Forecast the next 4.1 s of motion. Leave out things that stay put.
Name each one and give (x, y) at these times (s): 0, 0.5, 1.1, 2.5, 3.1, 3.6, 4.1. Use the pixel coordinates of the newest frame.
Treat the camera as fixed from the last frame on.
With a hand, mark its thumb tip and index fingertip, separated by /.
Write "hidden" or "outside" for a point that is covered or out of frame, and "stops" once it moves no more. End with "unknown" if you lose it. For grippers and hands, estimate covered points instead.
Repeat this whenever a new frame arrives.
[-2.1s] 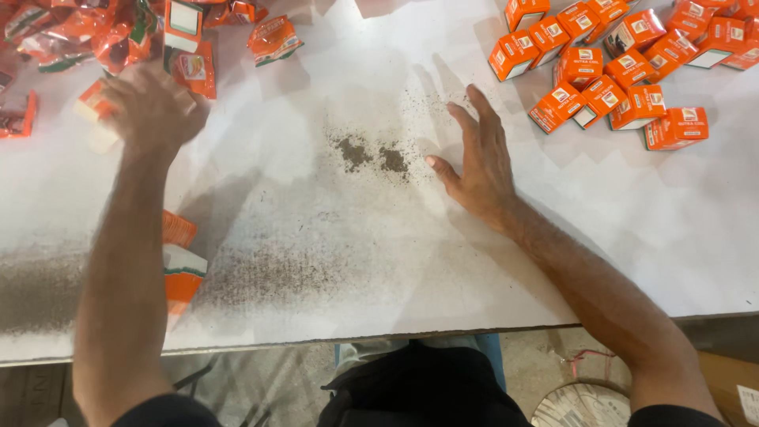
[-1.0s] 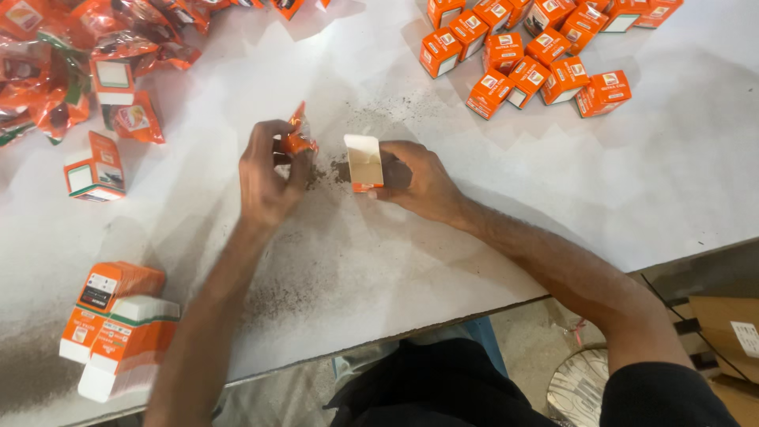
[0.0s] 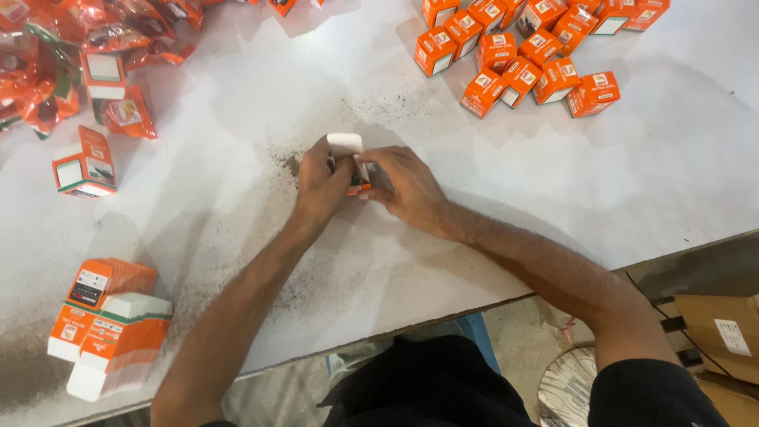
small orange carton: (351, 168) (352, 174) (358, 173) (418, 68) stops
small orange carton: (85, 164) (85, 164) (85, 164) (354, 161) (351, 168) (348, 162) (344, 169)
orange plastic packet: (126, 114) (126, 114) (126, 114) hidden (317, 168) (351, 174) (351, 177)
left hand: (348, 158)/(353, 150) (347, 166)/(349, 160) (356, 182)/(349, 177) (176, 134)/(160, 94) (320, 187)/(319, 165) (352, 174)/(342, 161) (341, 157)/(343, 156)
right hand: (363, 197)/(362, 156) (362, 195)/(360, 165) (361, 194)/(369, 155) (353, 178)/(361, 126) (367, 186)/(353, 149) (363, 199)/(353, 144) (359, 191)/(354, 157)

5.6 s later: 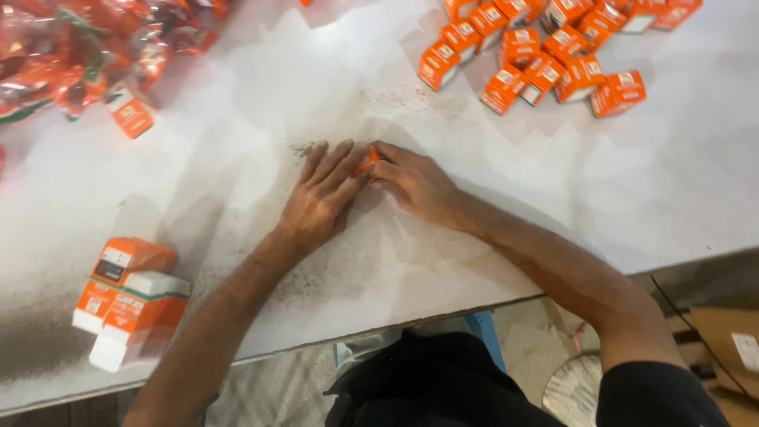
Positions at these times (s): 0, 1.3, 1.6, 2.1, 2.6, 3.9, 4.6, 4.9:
small orange carton: (366, 161) (521, 31) stops
small orange carton: (128, 110) (368, 154) (373, 157) (377, 160) (371, 159) (367, 162) outside outside
orange plastic packet: hidden (279, 115) (326, 153) (368, 170) hidden hidden hidden hidden
orange plastic packet: hidden (220, 108) (246, 145) (246, 145) (246, 145) (246, 145) (311, 146) (334, 142)
left hand: (354, 189)/(362, 170) (271, 116)/(282, 96) (319, 170)/(308, 135) (358, 173)/(363, 154) (363, 153)/(361, 151) (351, 181)/(345, 162) (307, 147)/(303, 134) (315, 141)/(314, 109)
right hand: (379, 186)/(370, 171) (369, 186)/(368, 141) (376, 193)/(373, 147) (371, 196)/(371, 145) (377, 191)/(373, 156) (366, 178)/(360, 133) (379, 155)/(387, 78) (352, 161)/(331, 107)

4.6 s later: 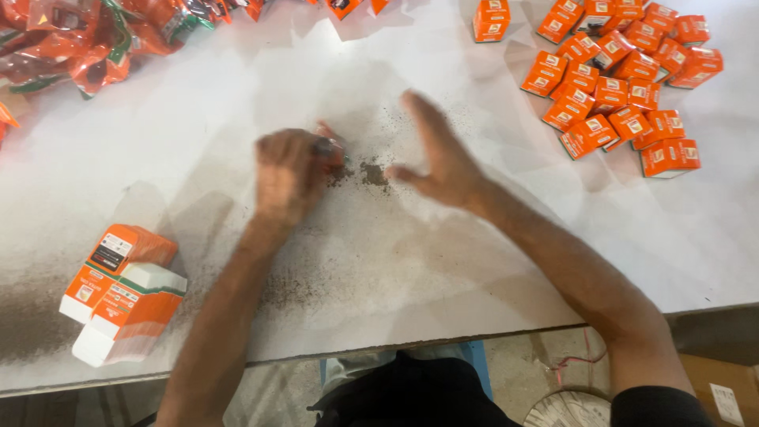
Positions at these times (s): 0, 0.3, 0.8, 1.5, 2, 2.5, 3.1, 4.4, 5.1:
small orange carton: hidden hidden hidden hidden (369, 85) (369, 85) (329, 102) (373, 195) (375, 200)
orange plastic packet: (327, 154) (350, 153) (284, 194) (284, 194) (284, 194) (284, 194) (284, 194) (385, 216) (377, 205)
orange plastic packet: hidden hidden hidden (400, 100) (381, 147) stops
orange plastic packet: hidden hidden hidden hidden (396, 65) (357, 91) (370, 93) stops
bunch of orange plastic packets: hidden hidden outside (315, 19) (283, 70) stops
left hand: (321, 155)/(320, 142) (331, 149)/(335, 119) outside (340, 30)/(354, 3) outside (233, 18)/outside (351, 125)/(341, 77) (385, 230)/(381, 208) (382, 202)/(378, 181)
right hand: (393, 172)/(411, 99) (364, 173)/(351, 119) outside (368, 37)/outside (379, 5)/outside (351, 65)/(351, 38) (384, 149)/(383, 119) (395, 238)/(390, 194) (395, 235)/(400, 186)

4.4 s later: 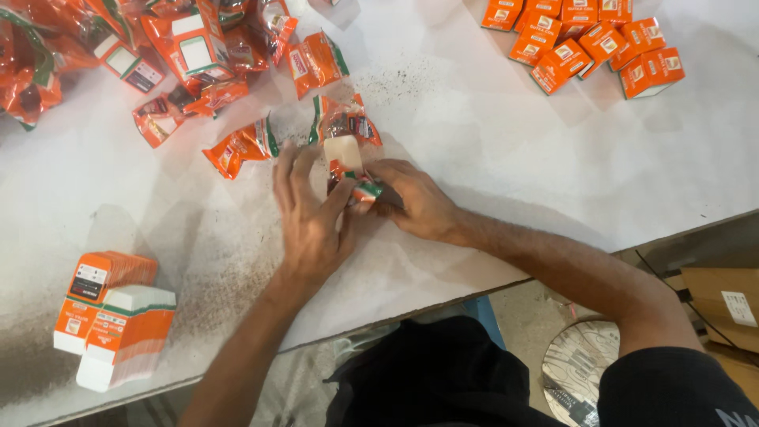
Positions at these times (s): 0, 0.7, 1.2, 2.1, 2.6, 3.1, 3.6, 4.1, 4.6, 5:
small orange carton: (347, 170) (350, 175) (355, 181) (365, 187) (506, 59) stops
small orange carton: (198, 45) (198, 45) (198, 45) (198, 45) (224, 25) (393, 155) (372, 151) (366, 163) (362, 166) (370, 177)
orange plastic packet: (346, 122) (346, 122) (346, 122) (346, 122) (346, 122) (356, 119) (377, 178) (373, 169) hidden hidden
left hand: (361, 205)/(352, 183) (356, 176)/(349, 154) (345, 178)/(346, 177) (367, 218)/(361, 210) (236, 44)/outside (337, 125)/(360, 101) (372, 190)/(372, 167) (363, 170)/(336, 142) (344, 159)/(361, 152) (373, 198)/(368, 170)
right hand: (377, 210)/(362, 166) (376, 207)/(371, 155) (388, 203)/(362, 176) (386, 210)/(376, 199) (395, 168)/(404, 117) (393, 177)/(403, 129) (386, 190)/(379, 151) (381, 195)/(382, 141) (384, 194)/(368, 160) (382, 193)/(384, 155)

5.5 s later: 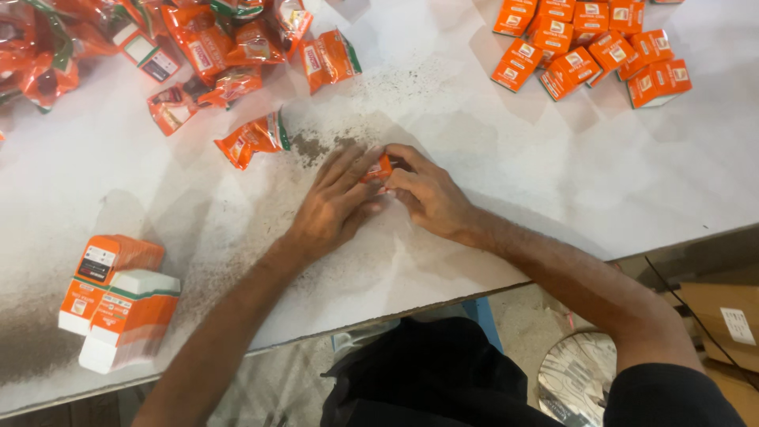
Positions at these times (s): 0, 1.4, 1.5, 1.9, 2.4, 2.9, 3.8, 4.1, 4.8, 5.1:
small orange carton: (378, 170) (490, 37) (490, 37) (490, 37) (490, 37) (490, 37) (490, 37) (490, 37) hidden hidden
small orange carton: (147, 52) (368, 176) (381, 175) (366, 161) (361, 165) (364, 167) (378, 173) (373, 173) hidden hidden
orange plastic packet: (253, 139) (328, 181) (365, 184) (381, 176) (372, 169) (367, 172) hidden hidden hidden hidden
left hand: (378, 206)/(376, 185) (330, 196)/(319, 176) (364, 213)/(358, 199) (370, 194)/(371, 169) (363, 160)/(349, 151) (340, 164)/(350, 159) (372, 190)/(371, 174) (374, 206)/(373, 180) (342, 186)/(332, 153) (350, 183)/(341, 154)
right hand: (394, 195)/(380, 181) (378, 200)/(375, 159) (380, 200)/(373, 160) (376, 200)/(377, 153) (377, 196)/(383, 146) (383, 195)/(373, 164) (382, 197)/(388, 154) (376, 202)/(370, 148) (419, 8)/outside outside

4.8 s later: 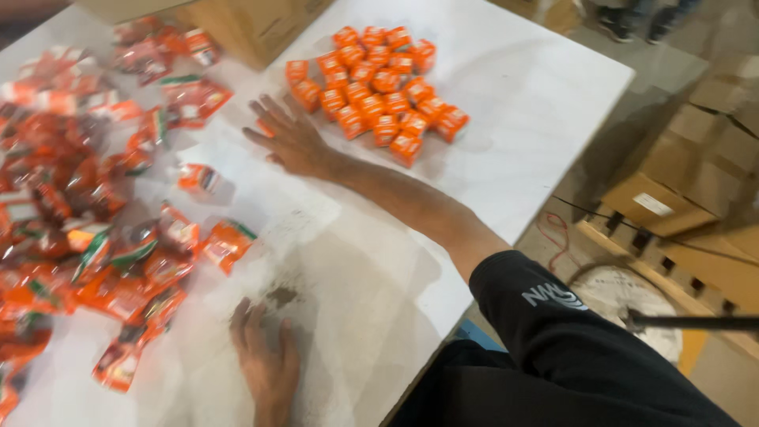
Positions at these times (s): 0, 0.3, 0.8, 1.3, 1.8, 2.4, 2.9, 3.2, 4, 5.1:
small orange carton: (197, 178) (197, 178) (188, 202) (266, 164) (266, 178) (257, 212) (268, 233) (276, 275) (280, 294) (280, 310)
orange plastic packet: (228, 244) (228, 244) (228, 244) (228, 244) (228, 244) (228, 244) (231, 265) (245, 316) (273, 301) hidden
left hand: (285, 323)/(260, 305) (290, 315)/(268, 299) (295, 306)/(274, 291) (295, 295)/(273, 281) (280, 307)/(258, 295) (253, 263)/(209, 253) (253, 265)/(234, 246) (269, 316)/(251, 310) (279, 308)/(259, 292) (273, 311)/(275, 300)
right hand: (262, 162)/(234, 125) (280, 102)/(276, 67) (194, 217)/(152, 190) (250, 171)/(257, 134) (267, 186)/(264, 154) (264, 232)/(254, 198) (281, 252)/(268, 223) (296, 292)/(277, 270) (304, 313)/(279, 282) (302, 317)/(274, 308)

